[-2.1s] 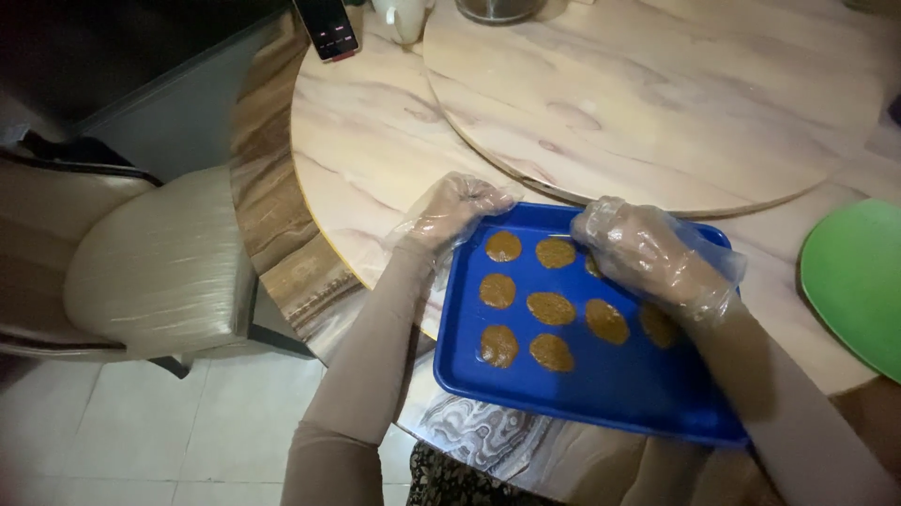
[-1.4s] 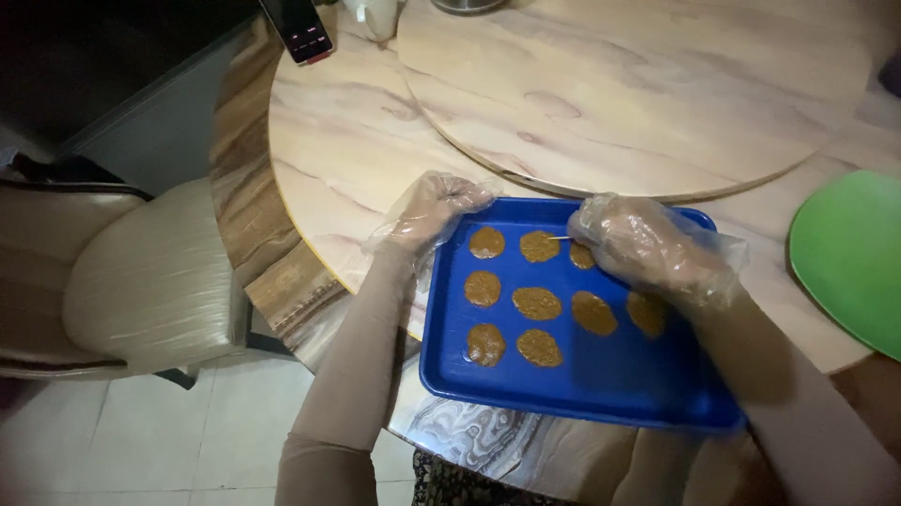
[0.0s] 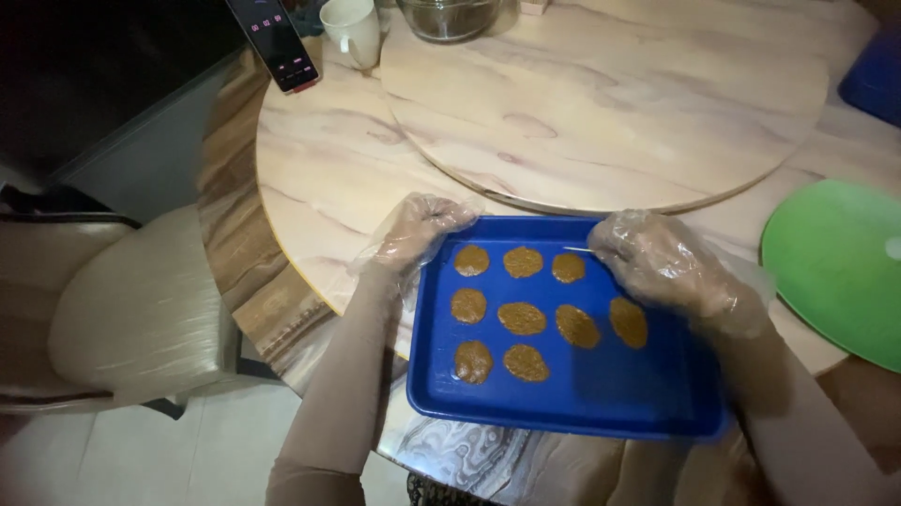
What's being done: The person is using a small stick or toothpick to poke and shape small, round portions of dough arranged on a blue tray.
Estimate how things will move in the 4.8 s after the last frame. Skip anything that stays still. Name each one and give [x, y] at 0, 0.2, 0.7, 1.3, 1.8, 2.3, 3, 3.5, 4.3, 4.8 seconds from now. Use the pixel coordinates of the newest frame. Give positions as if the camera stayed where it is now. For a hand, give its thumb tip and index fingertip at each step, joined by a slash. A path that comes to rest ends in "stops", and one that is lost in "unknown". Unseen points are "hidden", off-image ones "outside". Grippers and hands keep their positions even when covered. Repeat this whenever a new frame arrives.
wooden toothpick: [579, 250] [578, 249] [565, 257] [581, 259] [571, 281] [577, 266] [568, 267] [578, 270] [586, 264] [584, 260]
right hand: [593, 252]/[597, 254] [598, 248]/[600, 253] [596, 252]/[590, 258] [603, 249]/[607, 254] [618, 327]/[601, 294] [604, 260]/[603, 268] [602, 263]/[599, 267] [616, 267]/[607, 274] [603, 267]/[609, 276] [616, 264]/[614, 272]

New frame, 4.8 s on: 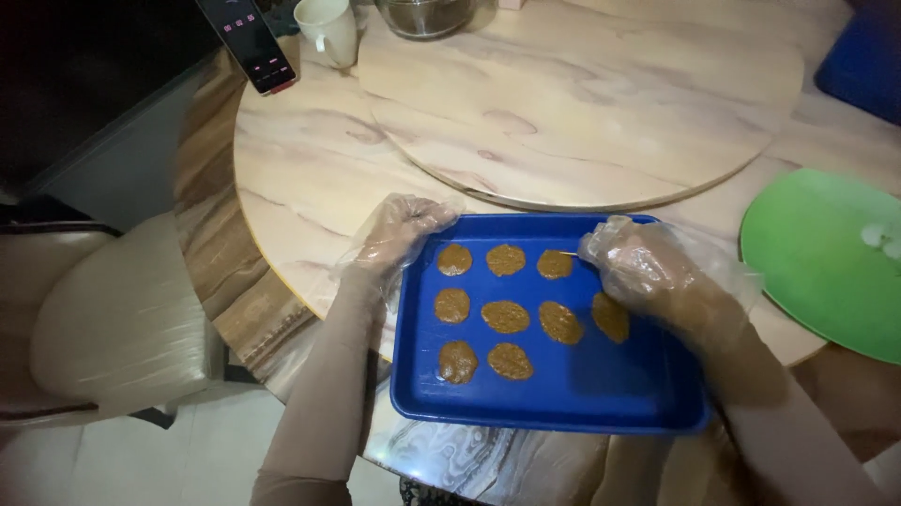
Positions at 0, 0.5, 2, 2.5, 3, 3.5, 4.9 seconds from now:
wooden toothpick: [569, 254] [564, 254] [553, 248] [559, 243] [561, 261] [550, 265] [567, 265]
right hand: [600, 257]/[599, 265] [588, 256]/[591, 261] [584, 253]/[581, 249] [587, 244]/[586, 245] [587, 250]/[589, 260] [582, 256]/[571, 256] [585, 259]/[586, 262]

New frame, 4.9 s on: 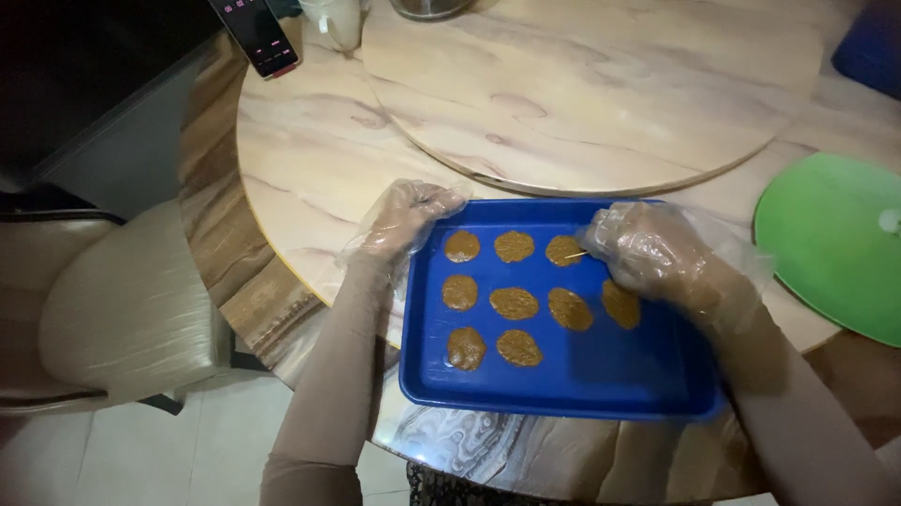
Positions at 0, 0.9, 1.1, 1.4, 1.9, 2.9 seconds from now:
left hand: [481, 204]/[474, 225] [475, 204]/[467, 226] [477, 206]/[467, 227] [477, 204]/[464, 227] [477, 208]/[470, 226] [467, 196]/[447, 219]
right hand: [594, 249]/[595, 252] [619, 249]/[604, 249] [619, 247]/[607, 247] [617, 248]/[606, 247] [608, 252]/[600, 247] [603, 242]/[586, 234]

